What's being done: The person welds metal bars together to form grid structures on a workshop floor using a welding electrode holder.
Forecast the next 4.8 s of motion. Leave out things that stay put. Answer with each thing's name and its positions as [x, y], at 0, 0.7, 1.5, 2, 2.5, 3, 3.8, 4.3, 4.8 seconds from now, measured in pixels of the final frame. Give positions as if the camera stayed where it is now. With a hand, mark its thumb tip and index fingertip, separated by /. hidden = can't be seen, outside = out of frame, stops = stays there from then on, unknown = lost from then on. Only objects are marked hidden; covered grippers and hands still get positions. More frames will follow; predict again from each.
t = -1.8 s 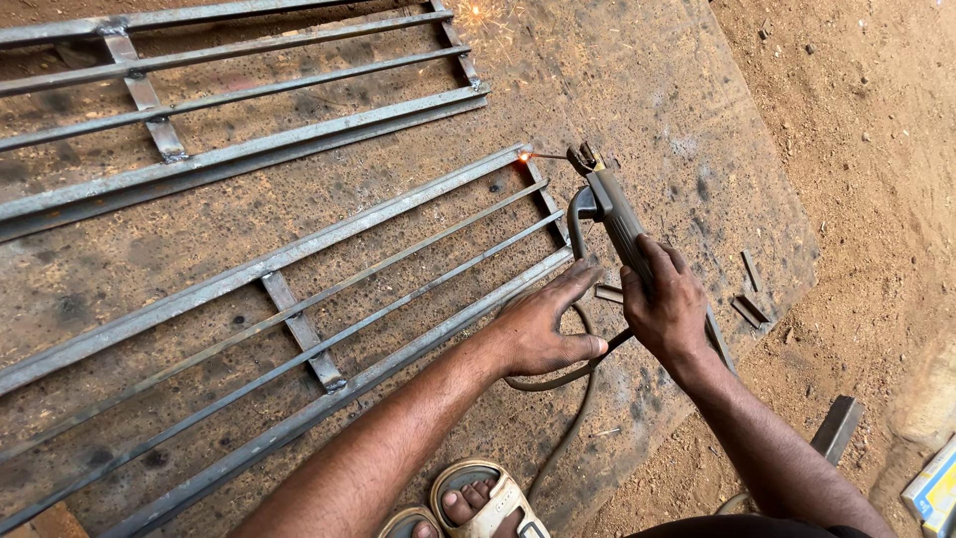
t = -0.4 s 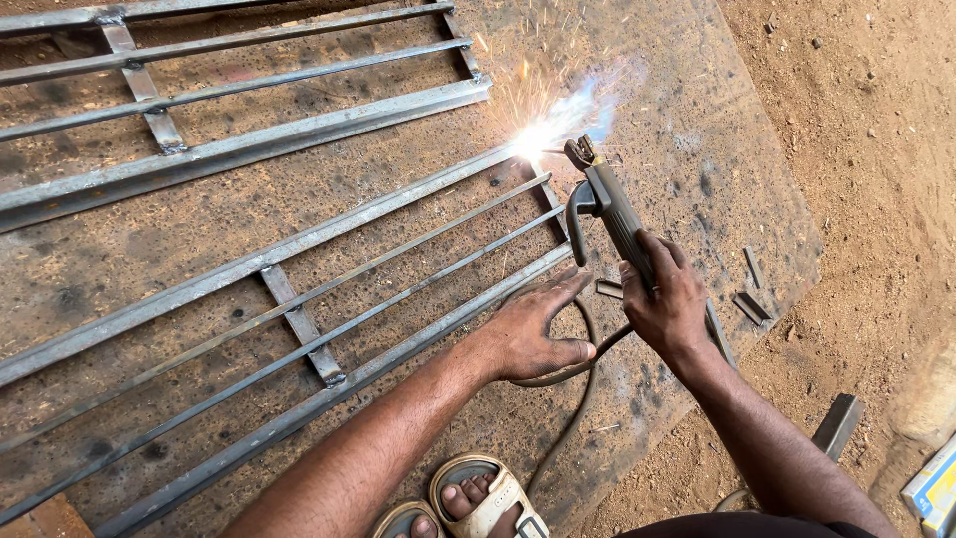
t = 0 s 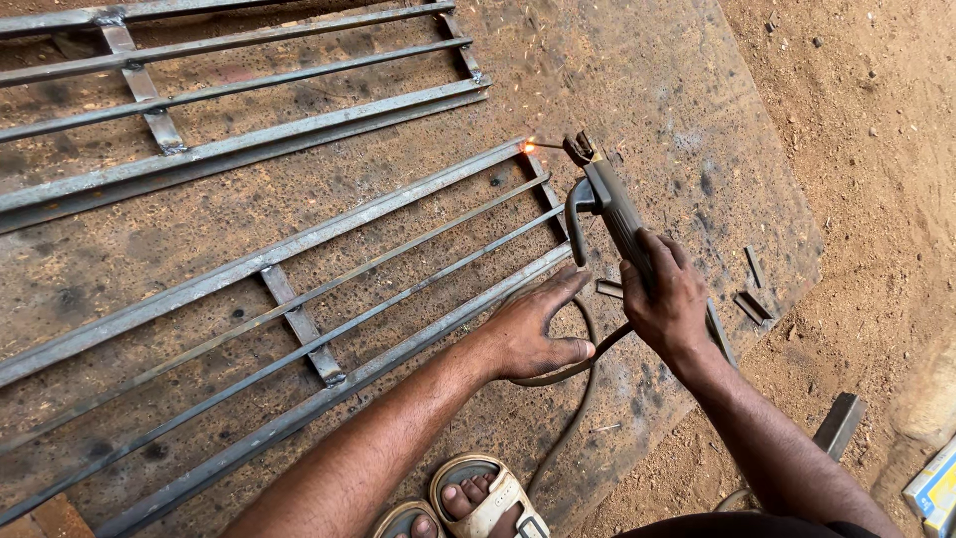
welding electrode holder: [618, 214] [615, 217] [613, 216] [617, 209] [515, 237] [418, 304] [400, 303] [397, 297] [395, 296]
left hand: [593, 357]/[586, 271] [589, 357]/[585, 273] [588, 358]/[584, 274] [586, 352]/[574, 265] [533, 299]/[495, 291] [410, 345]/[399, 344] [400, 352]/[388, 354] stops
right hand: [629, 268]/[647, 234] [630, 272]/[643, 230] [623, 266]/[640, 232] [631, 268]/[648, 233] [558, 305]/[566, 259] [455, 374]/[456, 302] [444, 369]/[439, 297] [445, 361]/[439, 296] [440, 360]/[433, 295]

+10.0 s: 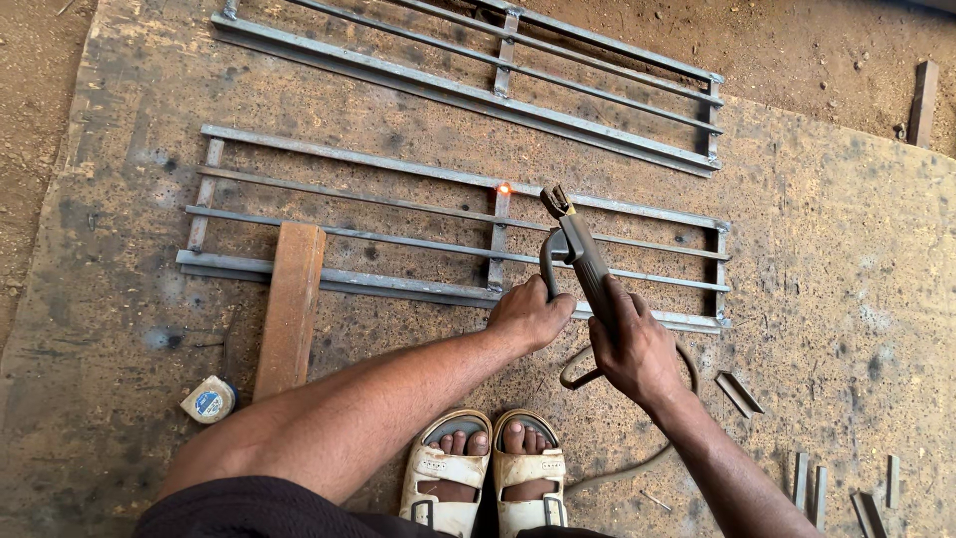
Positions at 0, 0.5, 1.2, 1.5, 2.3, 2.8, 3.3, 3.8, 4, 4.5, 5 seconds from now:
welding electrode holder: [587, 265] [585, 265] [586, 263] [586, 263] [594, 255] [589, 262] [587, 261] [596, 263] [597, 263] [595, 267] [551, 204]
left hand: [566, 303]/[549, 307] [565, 301]/[546, 307] [565, 303]/[548, 306] [564, 302]/[547, 305] [569, 297]/[552, 303] [567, 302]/[550, 306] [566, 299]/[550, 312] [576, 302]/[558, 305] [579, 303]/[560, 306] [583, 296]/[570, 307] [548, 289]/[544, 304]
right hand: [596, 324]/[614, 276] [596, 324]/[612, 279] [596, 323]/[615, 277] [595, 323]/[615, 278] [602, 317]/[624, 271] [597, 323]/[617, 277] [597, 324]/[617, 277] [602, 327]/[626, 280] [604, 327]/[628, 280] [593, 334]/[631, 283] [590, 276]/[590, 181]

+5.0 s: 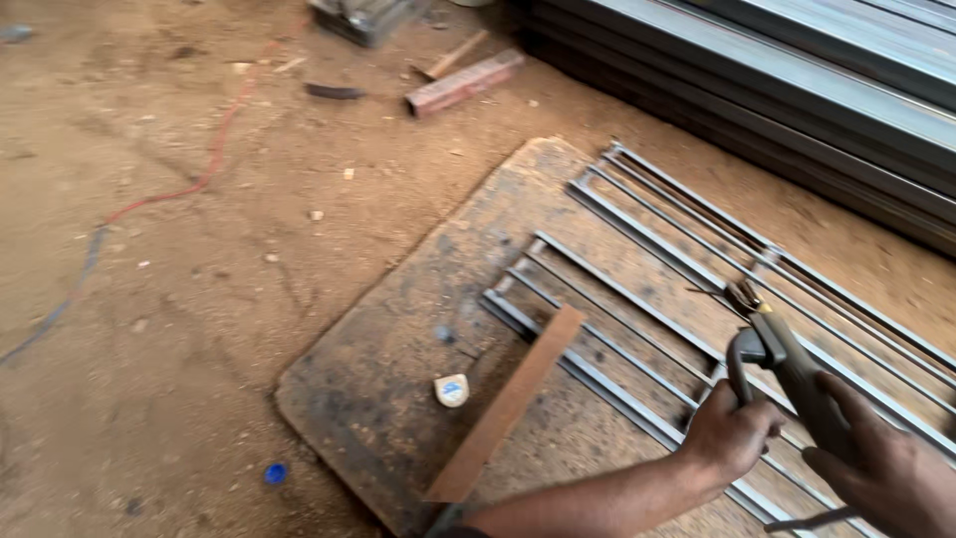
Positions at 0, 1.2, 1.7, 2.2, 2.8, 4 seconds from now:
welding electrode holder: [792, 366] [601, 336] [587, 338] [583, 336] [580, 335] [572, 335]
left hand: [774, 414]/[764, 428] [597, 373]/[586, 367] [583, 375]/[578, 364] [579, 376]/[572, 366] [574, 377]/[567, 364] [565, 377]/[558, 366]
right hand: [801, 451]/[826, 378] [618, 397]/[633, 365] [604, 390]/[616, 355] [601, 385]/[610, 352] [596, 382]/[605, 347] [590, 382]/[596, 345]

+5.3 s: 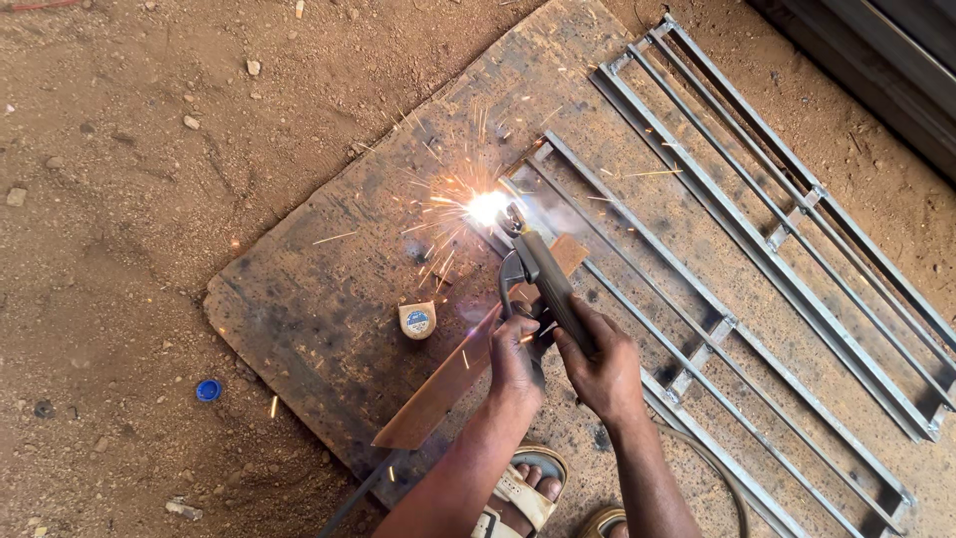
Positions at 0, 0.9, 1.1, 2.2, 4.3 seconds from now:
welding electrode holder: [547, 278] [596, 290] [589, 288] [611, 293] hidden
left hand: [533, 325]/[526, 309] [587, 343]/[578, 320] [581, 340]/[577, 309] [603, 332]/[599, 313] [612, 323]/[581, 279]
right hand: [562, 339]/[576, 299] [597, 342]/[626, 309] [594, 344]/[629, 308] [602, 354]/[642, 322] unknown

